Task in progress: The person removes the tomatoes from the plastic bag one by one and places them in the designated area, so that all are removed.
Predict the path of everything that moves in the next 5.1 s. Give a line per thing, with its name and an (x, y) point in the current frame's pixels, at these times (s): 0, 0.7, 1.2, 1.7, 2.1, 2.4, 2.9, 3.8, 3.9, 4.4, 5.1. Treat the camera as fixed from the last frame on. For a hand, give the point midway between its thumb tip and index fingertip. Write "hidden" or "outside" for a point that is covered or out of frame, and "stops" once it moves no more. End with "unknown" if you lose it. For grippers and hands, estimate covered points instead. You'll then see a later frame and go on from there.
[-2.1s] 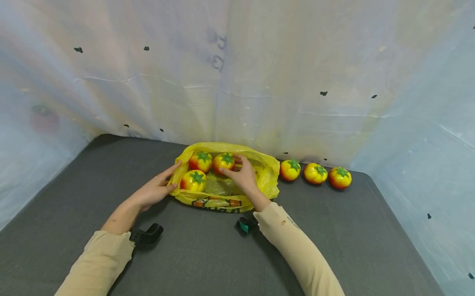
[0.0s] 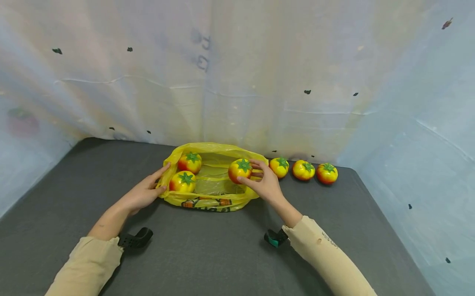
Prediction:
red-yellow tomato: (240, 171) (253, 171) (267, 167) (275, 173) (278, 178) (278, 182) (279, 185) stops
right hand: (241, 170) (254, 170) (268, 165) (277, 172) (280, 176) (281, 180) (280, 184) (285, 178) (286, 175) (276, 167) (254, 167)

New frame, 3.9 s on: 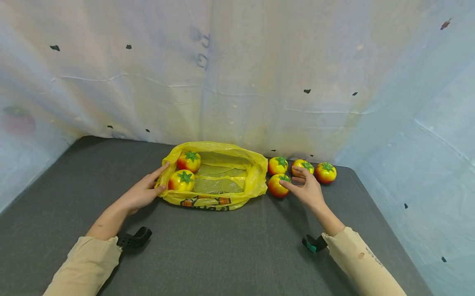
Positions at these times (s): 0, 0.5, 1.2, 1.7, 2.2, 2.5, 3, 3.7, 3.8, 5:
right hand: (285, 175) (276, 166) (254, 166) (239, 168) (225, 172) (217, 174) (204, 176) (187, 179) (186, 179) (181, 180)

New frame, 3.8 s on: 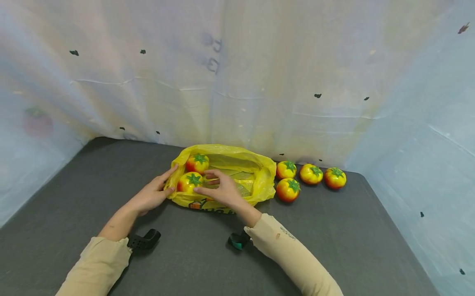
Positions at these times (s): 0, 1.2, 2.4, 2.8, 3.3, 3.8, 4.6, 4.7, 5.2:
red-yellow tomato: (190, 184) (191, 183) (206, 178) (215, 177) (224, 178) (238, 179) (255, 177) (258, 176) (269, 173)
right hand: (195, 181) (190, 181) (207, 176) (216, 175) (225, 176) (239, 176) (257, 175) (260, 173) (272, 172)

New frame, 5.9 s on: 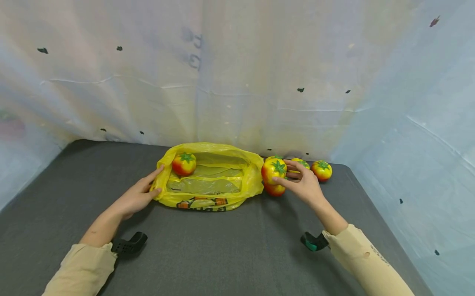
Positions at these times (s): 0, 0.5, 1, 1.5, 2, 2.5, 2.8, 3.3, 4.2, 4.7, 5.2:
red-yellow tomato: (274, 171) (285, 170) (294, 171) (301, 176) (302, 180) (300, 185) stops
right hand: (277, 170) (287, 168) (296, 169) (303, 174) (304, 179) (302, 183) (302, 183) (306, 177) (296, 169) (286, 168) (273, 168)

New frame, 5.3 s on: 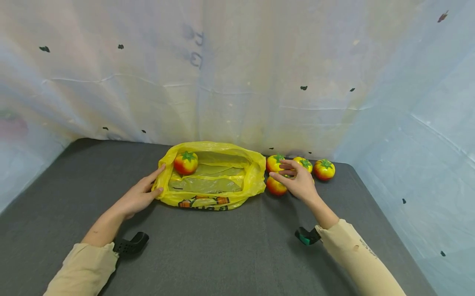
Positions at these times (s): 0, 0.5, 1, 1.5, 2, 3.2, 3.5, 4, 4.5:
right hand: (273, 167) (262, 167) (250, 167) (238, 167) (225, 168) (200, 168) (193, 168) (186, 166) (184, 162)

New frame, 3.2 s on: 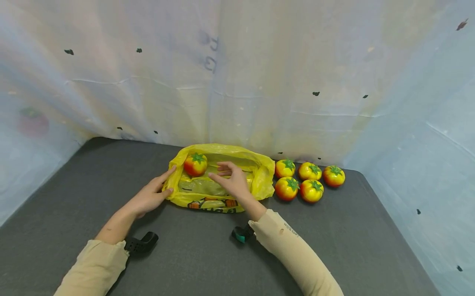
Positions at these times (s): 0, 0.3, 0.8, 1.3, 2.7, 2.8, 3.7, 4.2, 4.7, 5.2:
red-yellow tomato: (195, 164) (195, 164) (195, 164) (195, 165) (194, 170) (196, 171) (210, 178) (224, 179) (237, 177) (250, 175)
right hand: (210, 170) (203, 170) (196, 167) (194, 163) (193, 169) (194, 169) (210, 177) (224, 179) (238, 177) (252, 175)

